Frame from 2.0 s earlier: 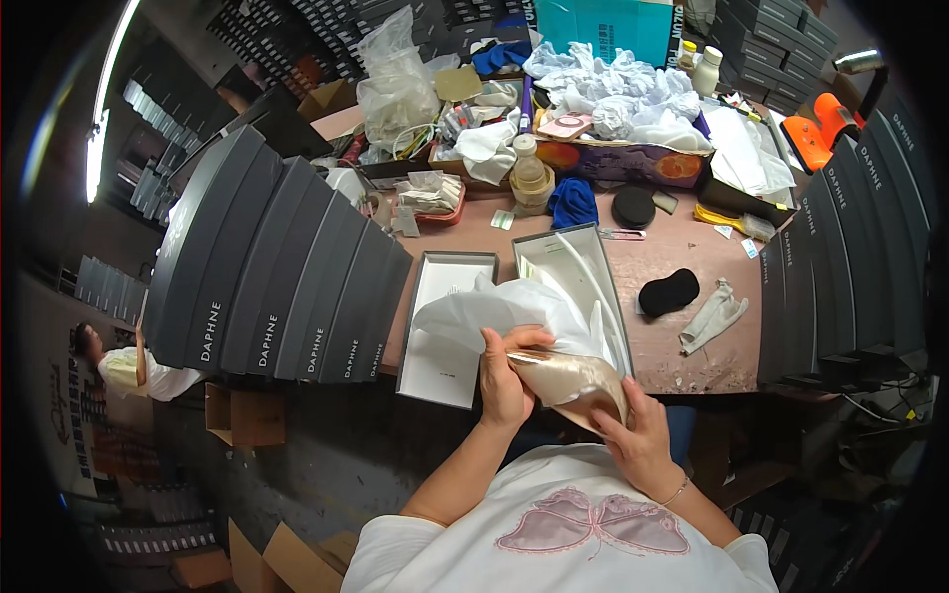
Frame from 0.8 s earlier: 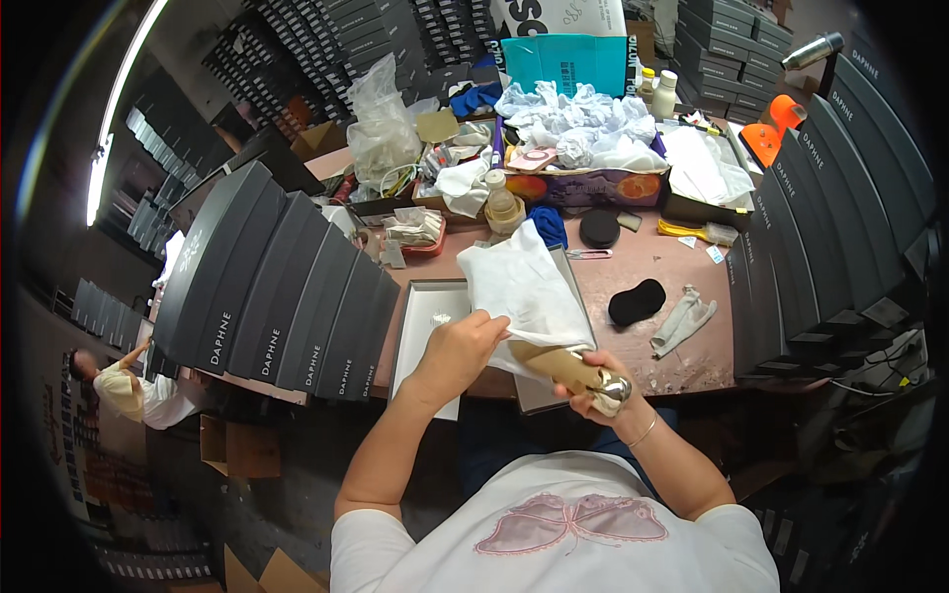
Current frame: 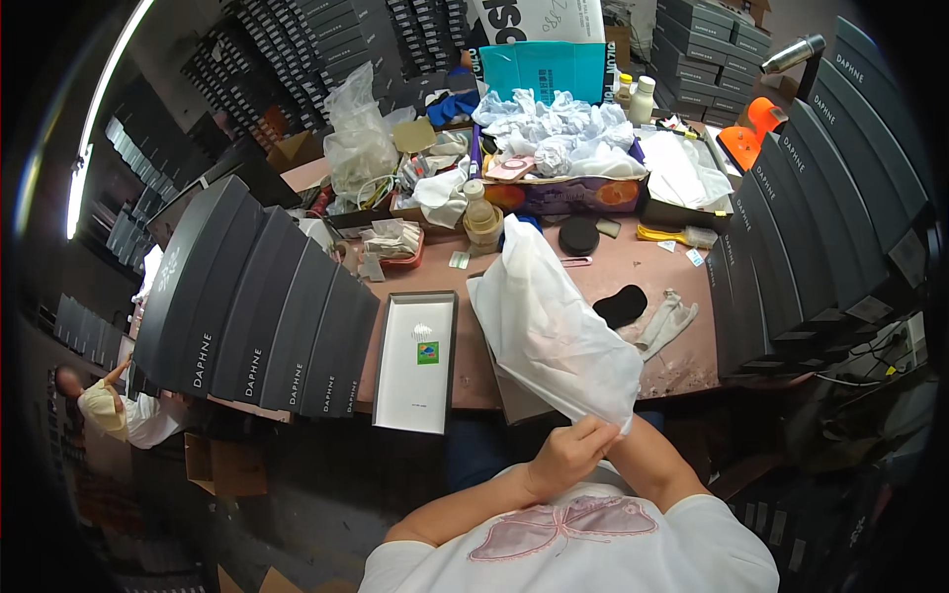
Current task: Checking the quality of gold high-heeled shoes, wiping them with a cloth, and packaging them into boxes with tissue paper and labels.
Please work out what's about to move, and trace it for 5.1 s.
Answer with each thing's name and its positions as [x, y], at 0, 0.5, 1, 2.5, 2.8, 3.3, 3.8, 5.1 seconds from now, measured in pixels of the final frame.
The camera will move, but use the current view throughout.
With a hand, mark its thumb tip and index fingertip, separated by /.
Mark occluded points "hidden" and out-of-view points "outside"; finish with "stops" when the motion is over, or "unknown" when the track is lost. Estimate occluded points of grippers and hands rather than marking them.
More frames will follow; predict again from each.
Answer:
white shoe dust bag: [555, 326] [549, 348] [425, 349] [596, 309] [540, 337] [535, 335] hidden hidden
grey shoebox base: [519, 371] [519, 371] [519, 371] [519, 371] [519, 371] [519, 371] [534, 346] [692, 338]
grey shoebox lid: [415, 362] [415, 362] [415, 362] [415, 362] [415, 362] [406, 349] [536, 334] [710, 329]
left hand: [610, 446]/[615, 438] [592, 468]/[585, 434] [404, 398]/[391, 362] [527, 368]/[542, 349] [518, 375]/[525, 354] [433, 386]/[425, 394] [499, 372]/[475, 351] [653, 368]/[637, 341]
right hand: [543, 327]/[521, 314] [545, 336]/[524, 320] [559, 408]/[527, 389] [595, 302]/[591, 289] [522, 310]/[533, 278] [554, 332]/[558, 299] [554, 321]/[567, 325] [717, 364]/[714, 362]

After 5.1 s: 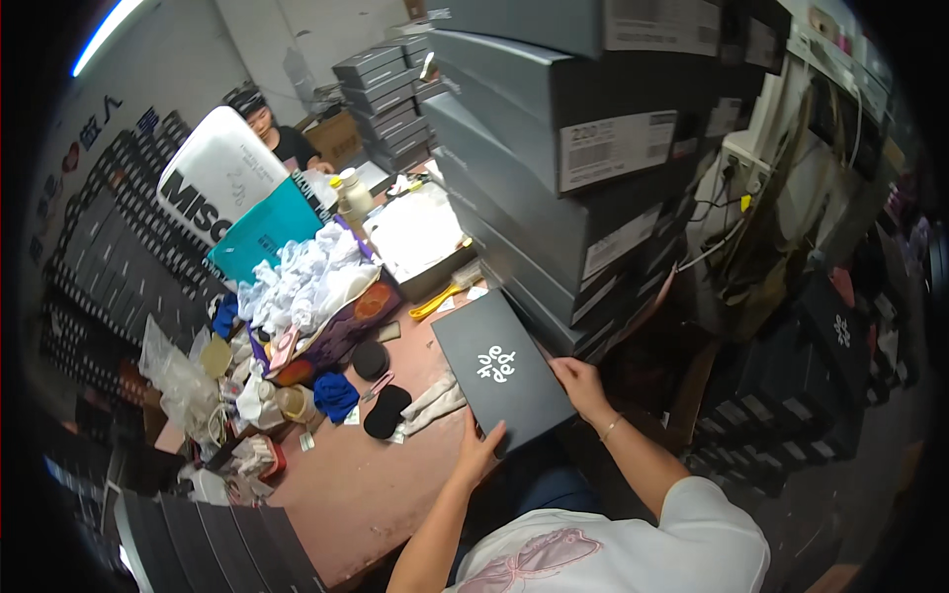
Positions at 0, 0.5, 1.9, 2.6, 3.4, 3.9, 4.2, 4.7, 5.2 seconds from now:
grey shoebox base: [503, 378] [525, 367] [472, 395] stops
grey shoebox lid: [501, 368] [520, 355] [509, 355] stops
grey shoebox base: hidden hidden [191, 536] [390, 482] [378, 481] stops
grey shoebox lid: [141, 546] [141, 546] [168, 529] [380, 473] [330, 544] stops
white shoe dust bag: hidden hidden hidden hidden [382, 473] [403, 467] [410, 460] [420, 491] [456, 508]
left hand: [497, 420]/[476, 404] [546, 403]/[507, 389] [219, 592]/[194, 579] [360, 515]/[363, 508] [322, 562]/[295, 551] [402, 467]/[396, 467] [405, 464]/[401, 461] [389, 498]/[401, 471] [445, 519]/[426, 488]
right hand: [556, 367]/[555, 364] [609, 331]/[626, 314] [213, 516]/[208, 490] [413, 463]/[416, 459] [415, 499]/[391, 488] [408, 449]/[393, 432] [397, 446]/[405, 431] [421, 447]/[411, 439] [390, 459]/[401, 459]

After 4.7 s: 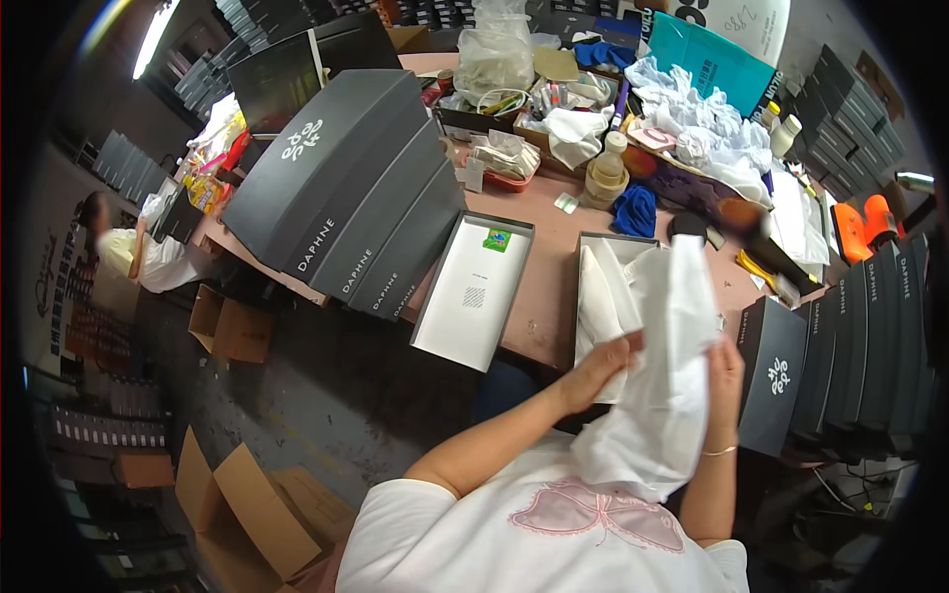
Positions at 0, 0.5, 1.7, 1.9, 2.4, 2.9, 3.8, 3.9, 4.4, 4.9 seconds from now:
white shoe dust bag: [660, 371] [661, 415] [651, 343] [667, 353] [458, 198] [512, 213] stops
gold high-heeled shoe: hidden hidden hidden hidden [697, 344] [626, 370] [600, 364] [598, 366] [571, 397] [599, 398]
white paper stuffing wad: hidden hidden hidden hidden [708, 374] [623, 360] [655, 290] stops
left hand: [634, 344]/[651, 334] [654, 414]/[657, 372] [642, 364]/[646, 337] [610, 304]/[638, 307] [494, 244]/[487, 228] [585, 350]/[616, 373] [552, 368]/[582, 358] [547, 365]/[579, 357] [530, 322]/[535, 317] [561, 331]/[570, 320]
right hand: [704, 349]/[699, 333] [662, 319]/[662, 328] [676, 380]/[671, 361] [694, 383]/[692, 358] [709, 380]/[730, 350] [617, 375]/[628, 338] [547, 373]/[558, 357] [546, 368]/[557, 356] [521, 390]/[526, 378] [541, 409]/[556, 376]

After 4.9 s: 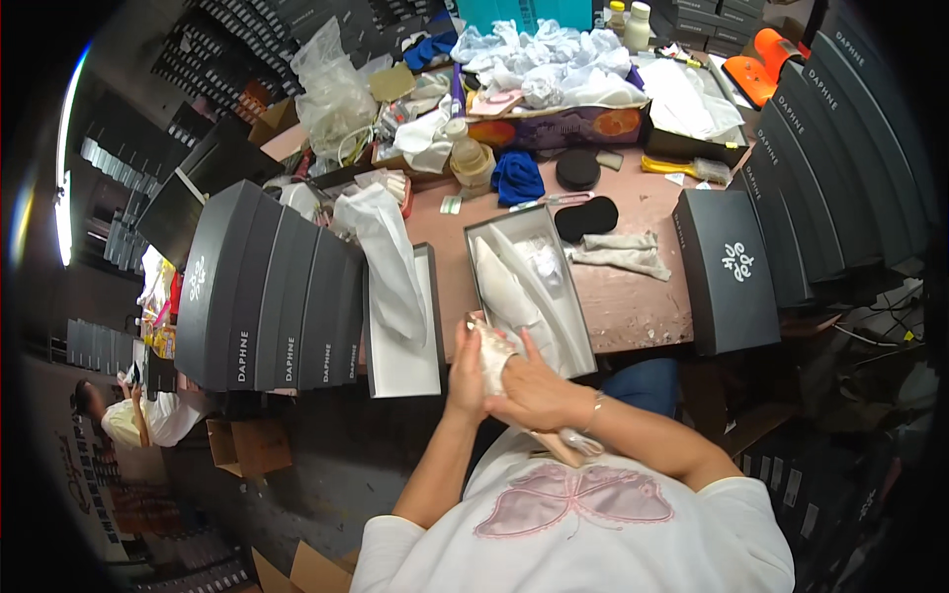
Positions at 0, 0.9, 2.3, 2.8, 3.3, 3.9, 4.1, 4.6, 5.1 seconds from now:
gold high-heeled shoe: [516, 385] [524, 386] [469, 372] [487, 361] [403, 287] stops
white shoe dust bag: [519, 294] [519, 294] [519, 294] [519, 294] [517, 296] [504, 332] [495, 339] [485, 359] [517, 276]
gold high-heeled shoe: hidden hidden hidden hidden hidden hidden [518, 269] [559, 314] [621, 263]
white paper stuffing wad: [543, 262] [543, 257] [456, 352] [475, 344] [444, 309] [413, 272] stops
left hand: [476, 333]/[484, 316] [500, 368]/[501, 329] [444, 351]/[458, 334] [473, 348]/[459, 319] [490, 340]/[437, 298] [502, 356]/[491, 329] [466, 339]/[473, 324] [402, 329]/[436, 321] [516, 317]/[517, 282]
right hand: [489, 411]/[497, 373] [549, 259]/[548, 249] [512, 354]/[505, 305] [479, 337]/[473, 293] [526, 316]/[531, 268] [514, 318]/[502, 294] [501, 400]/[493, 392] [579, 336]/[586, 295] [661, 289]/[671, 265]

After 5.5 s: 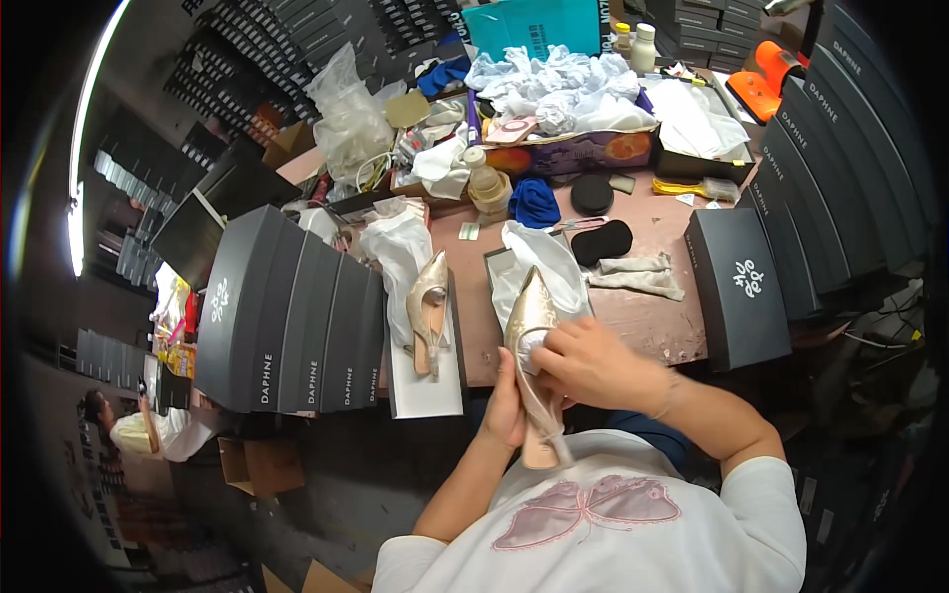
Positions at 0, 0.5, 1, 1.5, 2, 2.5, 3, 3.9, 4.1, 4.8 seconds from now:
gold high-heeled shoe: [535, 368] [504, 372] [508, 377] [530, 414] [548, 411] [538, 415] [543, 411] [553, 429] [541, 424] [505, 375]
white paper stuffing wad: [534, 348] [546, 328] stops
left hand: [498, 346]/[554, 348] [457, 364]/[513, 348] [469, 373]/[503, 351] [470, 359]/[484, 349] [500, 356]/[518, 342] [476, 362]/[500, 346] [487, 361]/[515, 329] [512, 389]/[532, 355] [496, 378]/[519, 346] [413, 359]/[435, 349]
right hand: [551, 376]/[556, 354] [543, 332]/[549, 328] [480, 382]/[496, 369] [498, 422]/[497, 399] [520, 403]/[515, 364] [501, 414]/[494, 372] [553, 437]/[545, 381] [549, 424]/[543, 406] [534, 414]/[532, 406] [576, 379]/[564, 380]

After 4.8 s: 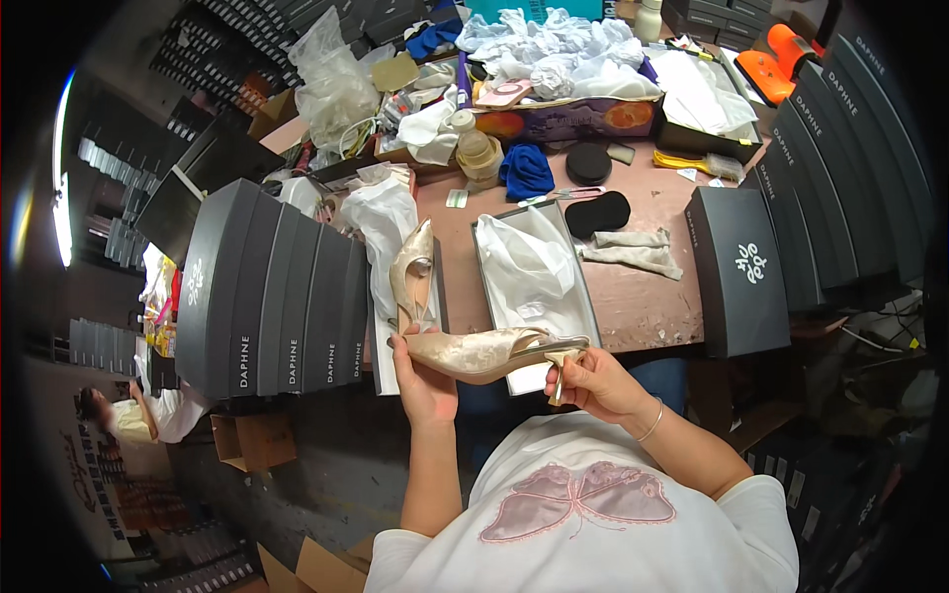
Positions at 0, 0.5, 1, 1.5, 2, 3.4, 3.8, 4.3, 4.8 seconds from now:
gold high-heeled shoe: [489, 356] [475, 360] [478, 309] [508, 304] [519, 326] [468, 309] [449, 272] [438, 263] [437, 268]
off-white wiping cloth: [632, 252] [632, 252] [632, 252] [624, 252] [614, 376] [549, 398] [522, 159] [474, 137] [549, 130]
clear plastic bottle: [473, 145] [473, 145] [473, 145] [473, 145] [473, 145] [473, 145] [473, 145] [471, 146] [522, 126]
left hand: [393, 338]/[417, 327] [395, 374]/[411, 335] [439, 328]/[474, 319] [478, 324]/[506, 316] [484, 341]/[520, 336] [435, 334]/[476, 322] [420, 296]/[461, 282] [411, 284]/[448, 270] [411, 287]/[438, 270]
right hand: [565, 363]/[552, 362] [567, 368]/[551, 366] [632, 263]/[633, 258] [655, 236]/[666, 240] [625, 356]/[621, 346] [563, 380]/[557, 375] [520, 141]/[516, 135] [471, 136]/[464, 116] [552, 111]/[568, 98]

